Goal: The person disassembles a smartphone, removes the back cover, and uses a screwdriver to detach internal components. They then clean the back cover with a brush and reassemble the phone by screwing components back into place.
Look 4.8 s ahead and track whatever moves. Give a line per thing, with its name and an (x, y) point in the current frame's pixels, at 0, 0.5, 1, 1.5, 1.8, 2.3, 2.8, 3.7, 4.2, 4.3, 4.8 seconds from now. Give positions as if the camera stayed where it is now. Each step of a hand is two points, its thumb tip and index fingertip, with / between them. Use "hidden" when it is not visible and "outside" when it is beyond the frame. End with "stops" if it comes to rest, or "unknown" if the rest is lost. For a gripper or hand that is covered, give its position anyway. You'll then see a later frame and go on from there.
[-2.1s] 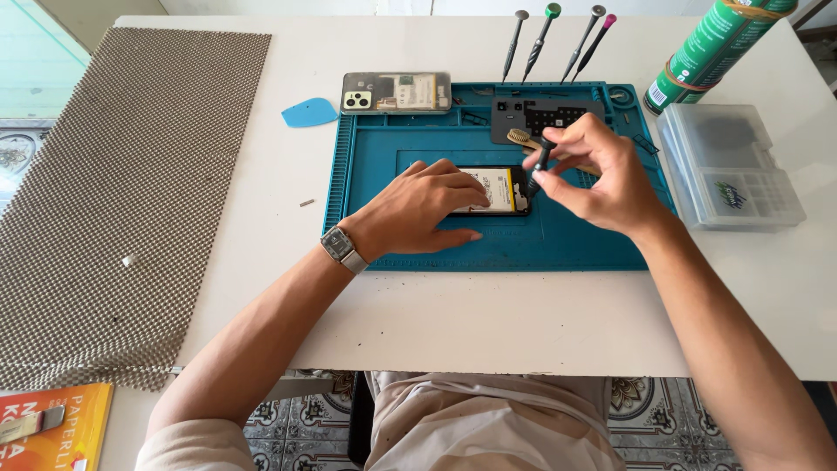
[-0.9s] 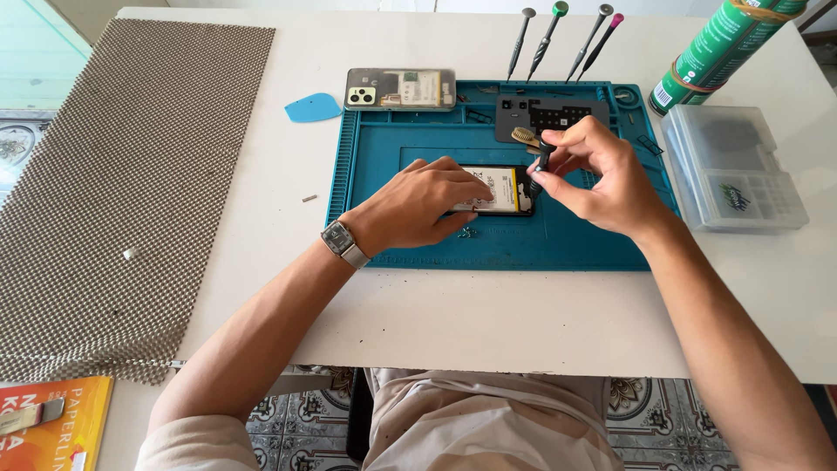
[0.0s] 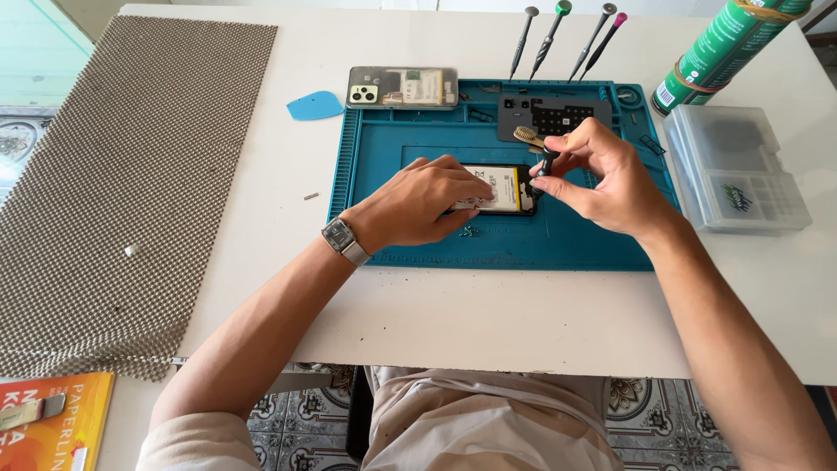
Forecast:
dark precision screwdriver: (543, 169) (554, 168) (549, 168) (543, 171) (519, 189) (505, 199) (507, 196) (534, 171) stops
left hand: (472, 213)/(488, 195) (471, 214)/(485, 197) (470, 215)/(485, 196) (472, 212)/(488, 196) (471, 222)/(488, 199) (477, 233)/(484, 205) (475, 229)/(484, 204) (490, 223)/(481, 217) (488, 219)/(484, 211) (487, 219)/(485, 212) (492, 227)/(491, 206)
right hand: (539, 183)/(561, 161) (536, 181)/(575, 154) (538, 180)/(569, 155) (521, 176)/(548, 150) (509, 197)/(535, 161) (497, 206)/(522, 177) (499, 204)/(524, 176) (528, 175)/(568, 147) stops

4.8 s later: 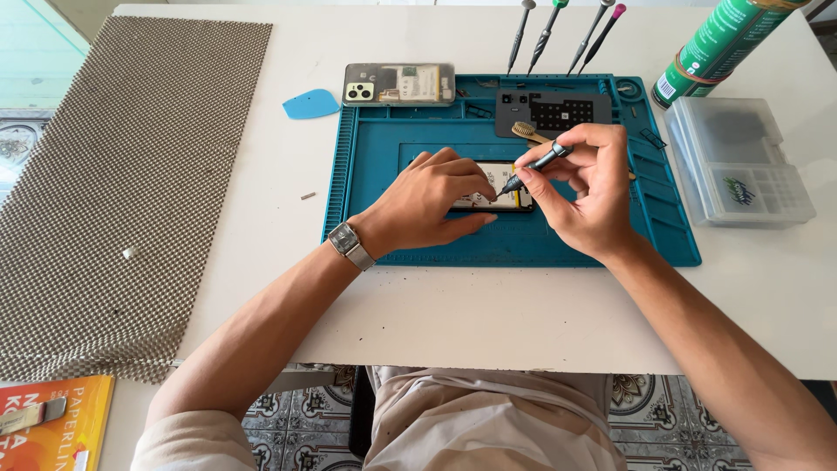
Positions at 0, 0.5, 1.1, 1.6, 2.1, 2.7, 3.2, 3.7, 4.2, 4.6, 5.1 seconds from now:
dark precision screwdriver: (530, 168) (531, 167) (531, 168) (530, 168) (530, 169) (528, 173) (528, 171) (529, 172) (548, 161) stops

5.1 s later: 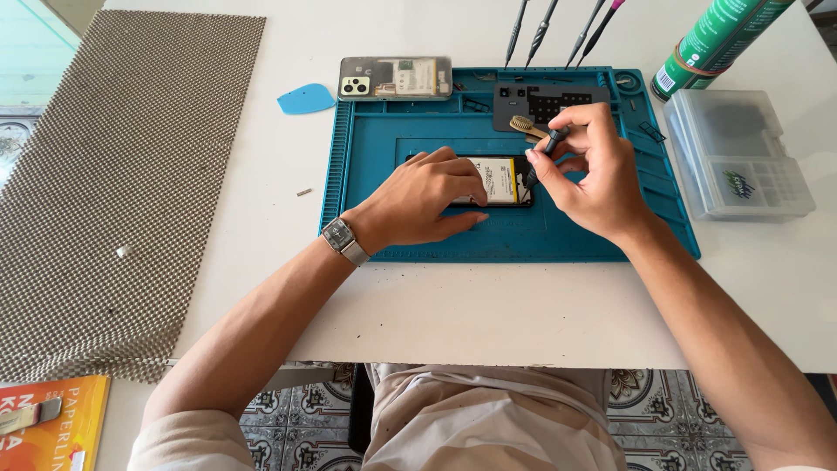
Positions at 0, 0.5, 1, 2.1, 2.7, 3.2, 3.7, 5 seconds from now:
dark precision screwdriver: (543, 157) (535, 163) (531, 160) (542, 155) (544, 157) (538, 156) (539, 165) (529, 167)
right hand: (533, 155)/(558, 126) (533, 170)/(541, 136) (530, 174)/(536, 142) (529, 177)/(556, 131) (527, 174)/(549, 137) (526, 176)/(545, 133) (523, 184)/(543, 149) (527, 190)/(536, 143)

